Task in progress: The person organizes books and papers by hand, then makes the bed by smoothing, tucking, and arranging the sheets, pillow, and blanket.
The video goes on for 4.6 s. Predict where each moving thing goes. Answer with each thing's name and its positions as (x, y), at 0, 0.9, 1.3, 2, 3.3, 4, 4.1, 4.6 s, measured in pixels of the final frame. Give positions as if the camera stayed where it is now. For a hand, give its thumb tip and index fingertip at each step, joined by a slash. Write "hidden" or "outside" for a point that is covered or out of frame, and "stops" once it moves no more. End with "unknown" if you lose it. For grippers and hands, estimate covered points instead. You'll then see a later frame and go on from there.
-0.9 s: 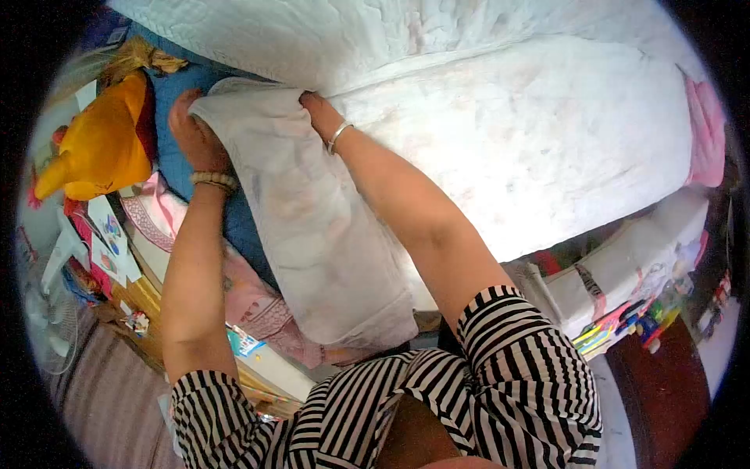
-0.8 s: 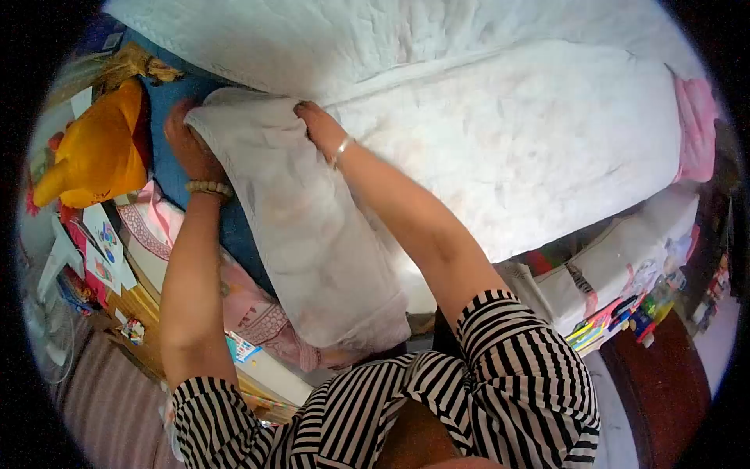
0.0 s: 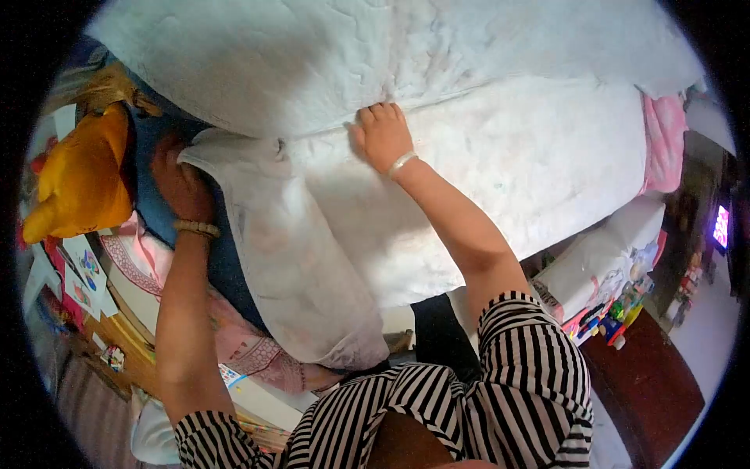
white quilted seat cover: (404, 205) (430, 209) (436, 190) (441, 189) (354, 219) (360, 198) (358, 202) (389, 237)
right hand: (363, 130)/(369, 112) (337, 129)/(345, 117) (379, 89)/(378, 62) (470, 81)/(480, 77) (256, 154)/(251, 144) (236, 155)/(235, 141) (240, 155)/(237, 138) (250, 205)/(234, 180)

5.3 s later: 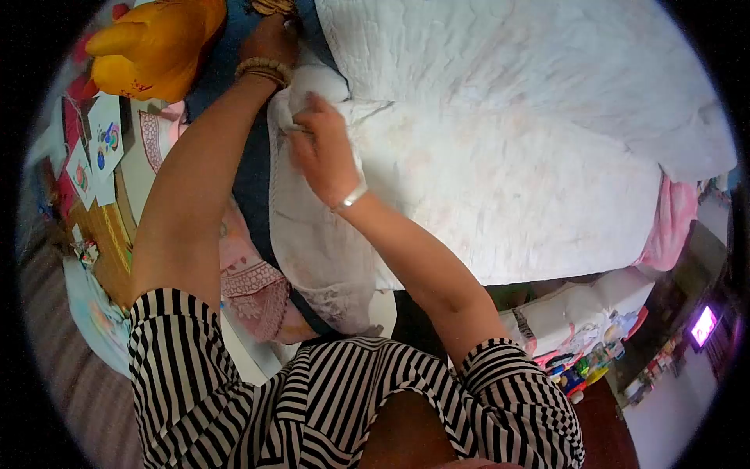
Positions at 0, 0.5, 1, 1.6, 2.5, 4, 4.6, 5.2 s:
white quilted seat cover: (445, 199) (445, 181) (451, 222) (436, 243) (374, 312) stops
pink floral lace-edged cloth: (238, 252) (238, 252) (238, 252) (238, 252) (218, 310) (258, 228) (241, 233) (244, 225)
left hand: (289, 28)/(285, 25) (301, 22)/(295, 29) (318, 92)/(282, 55) (309, 318)/(297, 294) (221, 368)/(211, 357) (230, 302)/(226, 300) (211, 312)/(214, 302) (186, 307)/(183, 303)
right hand: (301, 132)/(304, 112) (306, 82)/(319, 64) (347, 329)/(344, 305) (326, 360)/(316, 345) (153, 231)/(144, 219) (236, 230)/(217, 217) (261, 307)/(255, 288) (294, 305)/(289, 284)

